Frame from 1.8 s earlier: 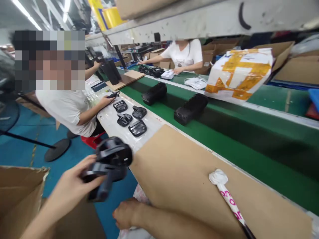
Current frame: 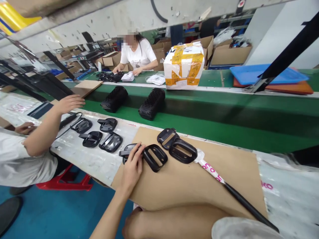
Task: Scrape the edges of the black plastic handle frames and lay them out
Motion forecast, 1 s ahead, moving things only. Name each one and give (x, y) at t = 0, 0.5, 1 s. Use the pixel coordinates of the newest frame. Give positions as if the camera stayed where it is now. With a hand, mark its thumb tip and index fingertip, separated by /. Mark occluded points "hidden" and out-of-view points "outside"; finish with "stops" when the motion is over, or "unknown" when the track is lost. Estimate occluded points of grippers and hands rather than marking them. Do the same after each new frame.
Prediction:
left hand: (140, 156)/(144, 145) (138, 178)/(135, 159) (120, 181)/(123, 174)

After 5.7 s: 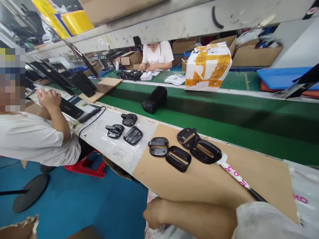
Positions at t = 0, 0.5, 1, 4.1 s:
bunch of black plastic handle frames: hidden hidden (163, 172) (158, 164)
right hand: (153, 225)/(152, 224) (150, 218)/(154, 218) (147, 223)/(150, 221) (149, 227)/(148, 216)

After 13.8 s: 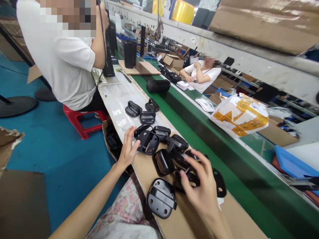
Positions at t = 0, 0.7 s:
right hand: (180, 175)/(180, 160) (136, 220)/(127, 221)

